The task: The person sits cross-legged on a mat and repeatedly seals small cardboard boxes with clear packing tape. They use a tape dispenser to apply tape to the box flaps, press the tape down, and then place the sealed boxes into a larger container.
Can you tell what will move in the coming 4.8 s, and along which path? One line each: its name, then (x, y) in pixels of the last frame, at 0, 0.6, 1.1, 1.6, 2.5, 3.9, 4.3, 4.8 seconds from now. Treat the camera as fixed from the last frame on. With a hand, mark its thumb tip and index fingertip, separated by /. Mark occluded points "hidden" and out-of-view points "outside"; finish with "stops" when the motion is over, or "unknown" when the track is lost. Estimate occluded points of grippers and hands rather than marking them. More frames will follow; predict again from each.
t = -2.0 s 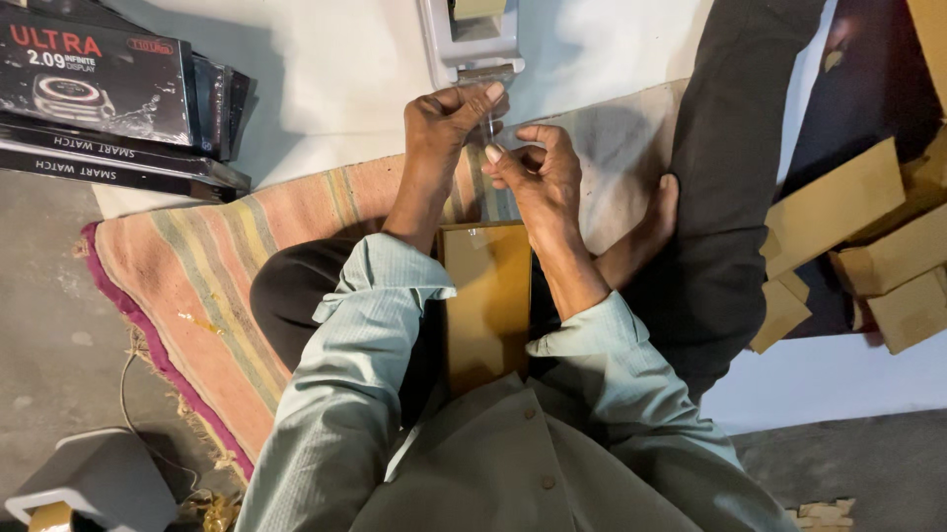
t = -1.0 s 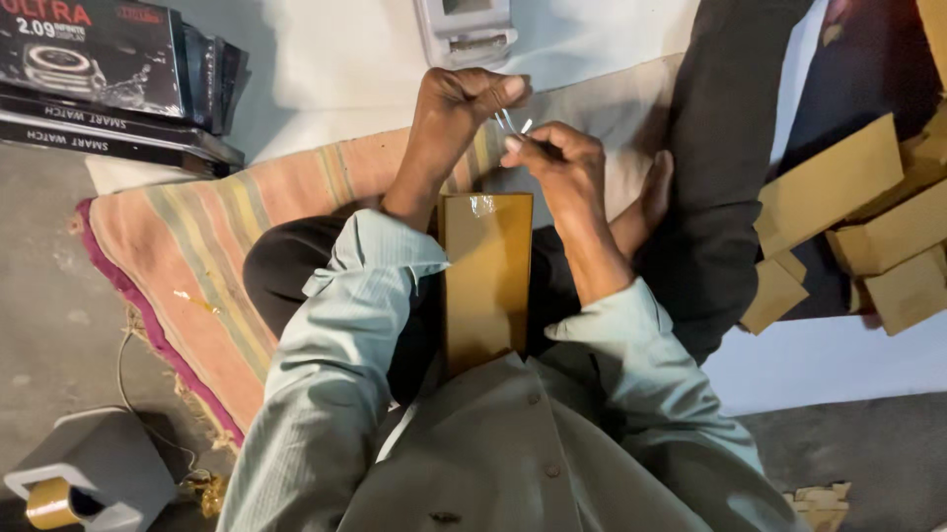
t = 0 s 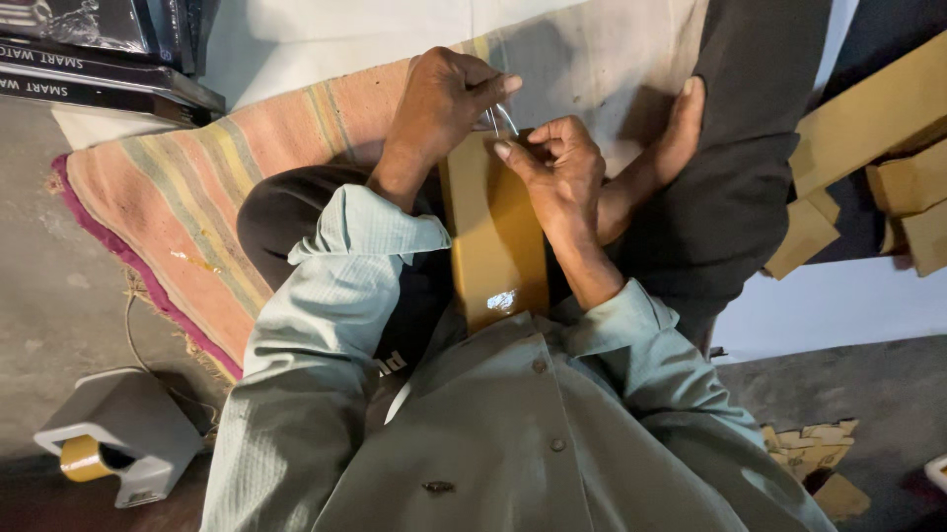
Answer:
brown cardboard box: (494, 229) (498, 233) (497, 250) (479, 347) (520, 330) (554, 403) (550, 399) (560, 409)
strip of clear tape: (503, 120) (497, 128) (481, 188) (461, 351) (500, 331) hidden hidden hidden
left hand: (517, 82)/(506, 96) (511, 88)/(501, 103) (503, 146)/(498, 153) (460, 323)/(467, 328) (532, 373)/(506, 316) (527, 356)/(517, 362) (519, 365)/(523, 356) (556, 395)/(551, 368)
right hand: (506, 146)/(535, 140) (499, 155)/(553, 135) (496, 243)/(545, 171) (482, 387)/(514, 315) (515, 339)/(552, 290) (509, 439)/(569, 376) (510, 438)/(564, 349) (548, 435)/(578, 340)

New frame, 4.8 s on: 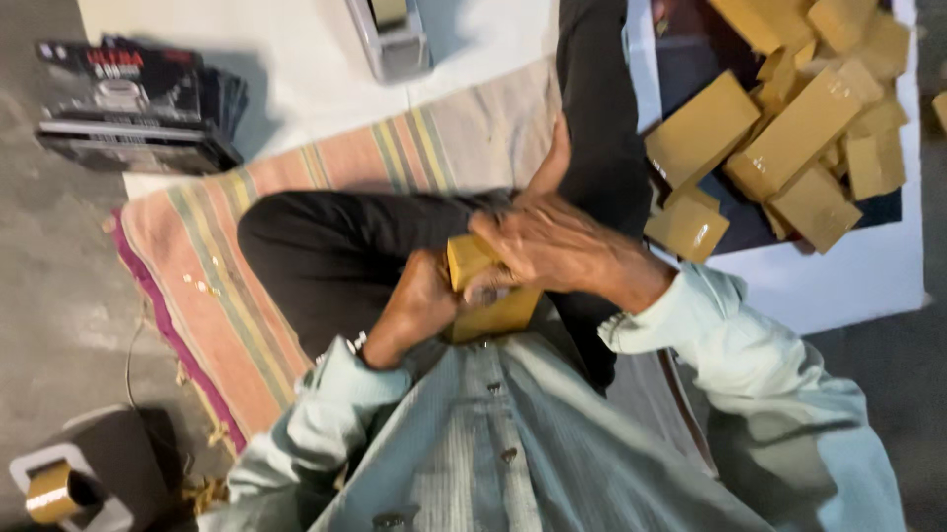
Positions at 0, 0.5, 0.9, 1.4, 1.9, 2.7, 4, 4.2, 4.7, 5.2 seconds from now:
brown cardboard box: (490, 291) (472, 250) (480, 249) (448, 219) (464, 228) (481, 241) hidden hidden hidden hidden
brown cardboard box: (701, 130) (701, 130) (701, 130) (701, 130) (701, 130) (701, 130) (701, 130) (701, 130) (701, 130) (735, 94)
left hand: (491, 293)/(485, 274) (471, 261)/(475, 230) (464, 208)/(436, 158) (392, 165)/(377, 164) (389, 183)/(403, 185) (417, 184)/(413, 188) (444, 184)/(410, 189) (443, 179)/(411, 184) (430, 179)/(402, 188) (416, 181)/(395, 189)
right hand: (473, 293)/(490, 227) (546, 252)/(556, 195) (503, 295)/(507, 254) (522, 256)/(531, 204) (514, 248)/(504, 227) (529, 269)/(535, 225) outside (508, 152)/(503, 142) (651, 203)/(677, 181) (724, 145)/(735, 128)

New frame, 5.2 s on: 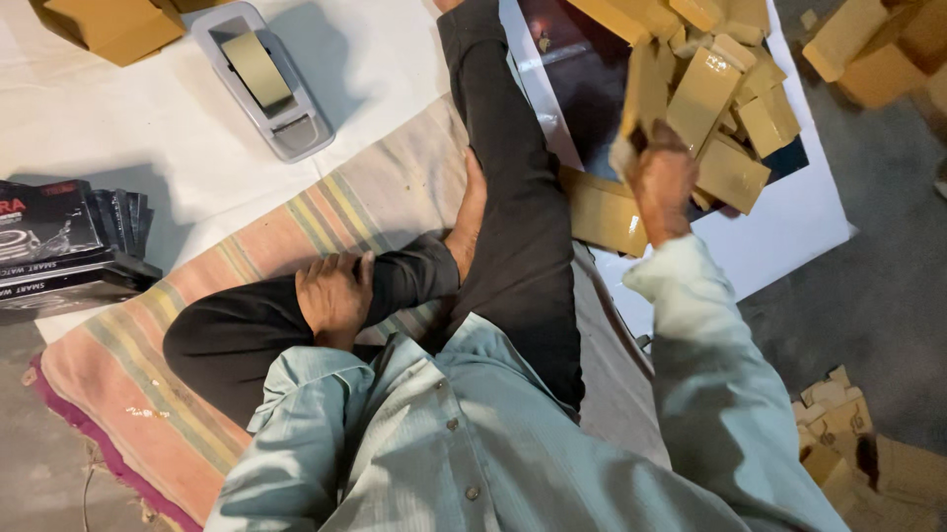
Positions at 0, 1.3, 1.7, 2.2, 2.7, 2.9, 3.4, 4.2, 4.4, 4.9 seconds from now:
brown cardboard box: (641, 100) (408, 296) (419, 302) (430, 306) (434, 313) (436, 312) (440, 308) (459, 294) (469, 293) (469, 293)
left hand: (368, 253)/(351, 265) (369, 275)/(315, 255) (365, 255)/(365, 254) (356, 267)/(355, 266) (365, 270)/(380, 258) (370, 275)/(387, 260) (400, 285)/(398, 262) (418, 235)/(399, 244) (389, 196)/(389, 196) (352, 171)/(358, 137)
right hand: (646, 147)/(651, 130) (413, 265)/(414, 207) (413, 261)/(413, 219) (438, 231)/(439, 231) (430, 243)/(414, 240) (435, 249)/(421, 245) (439, 249)/(429, 253) (441, 229)/(452, 221) (439, 194)/(450, 182) (341, 93)/(352, 107)

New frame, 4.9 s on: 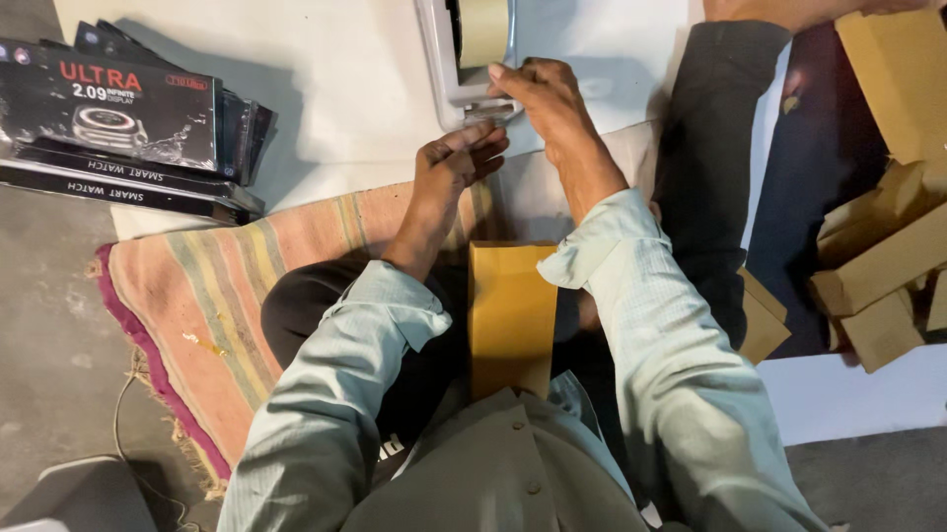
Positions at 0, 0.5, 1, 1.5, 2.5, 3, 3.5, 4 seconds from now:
strip of clear tape: hidden (471, 75) (476, 141) (479, 169) (504, 179) (548, 205) (555, 229) (555, 243)
left hand: (469, 165)/(491, 127) (460, 153)/(480, 124) (451, 156)/(472, 124) (426, 140)/(471, 124) (501, 147)/(500, 156) (545, 174)/(546, 175) (570, 202)/(559, 200) (564, 220)/(553, 222)
right hand: (501, 72)/(502, 91) (483, 68)/(489, 75) (477, 158)/(502, 133) (480, 187)/(505, 168) (497, 204)/(502, 202) (551, 231)/(552, 224) (556, 249)/(576, 245) (551, 267)/(573, 261)

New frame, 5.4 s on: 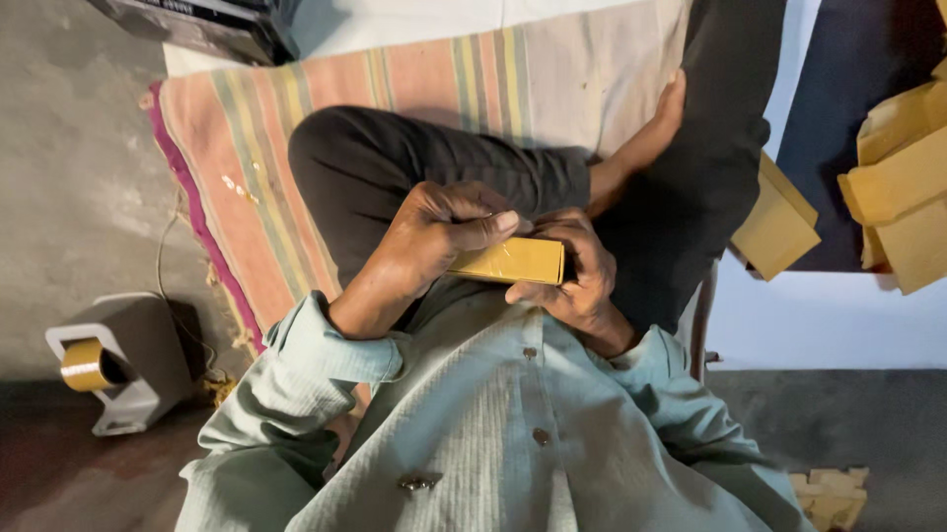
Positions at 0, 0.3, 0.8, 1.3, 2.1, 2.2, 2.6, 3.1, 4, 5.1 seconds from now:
brown cardboard box: (506, 262) (510, 258) (510, 248) (474, 214) (500, 257) (498, 254) (491, 242) (476, 240) outside hidden
left hand: (507, 220)/(510, 234) (468, 181)/(462, 183) (519, 272)/(501, 215) (455, 206)/(410, 215) (483, 232)/(438, 205) (475, 238)/(429, 207) (445, 222)/(416, 225) (439, 215)/(394, 201) (511, 158)/(481, 130) (505, 135)/(483, 107)
right hand: (506, 297)/(544, 231) (512, 290)/(550, 233) (504, 272)/(534, 221) (524, 253)/(534, 223) (556, 247)/(562, 237) (556, 250)/(565, 235) (552, 257)/(561, 247) (552, 267)/(558, 249) outside outside

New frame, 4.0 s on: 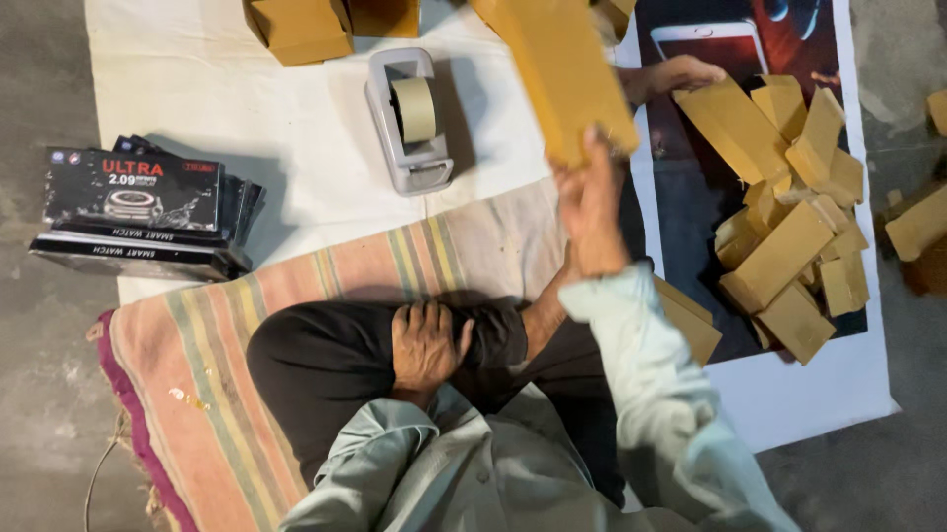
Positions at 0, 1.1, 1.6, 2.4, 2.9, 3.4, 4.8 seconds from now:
brown cardboard box: (685, 321) (685, 321) (685, 321) (731, 323) (480, 323) (479, 376) (478, 384)
left hand: (471, 320)/(443, 305) (462, 305)/(441, 289) (454, 307)/(435, 306) (454, 313)/(434, 308) (474, 304)/(426, 255) (462, 342)/(455, 309) (432, 327)/(446, 322)
right hand: (596, 131)/(589, 122) (681, 30)/(701, 4) (659, 362)/(685, 341) (686, 350)/(784, 310) (474, 342)/(528, 261) (503, 322)/(498, 293) (487, 317)/(473, 314)

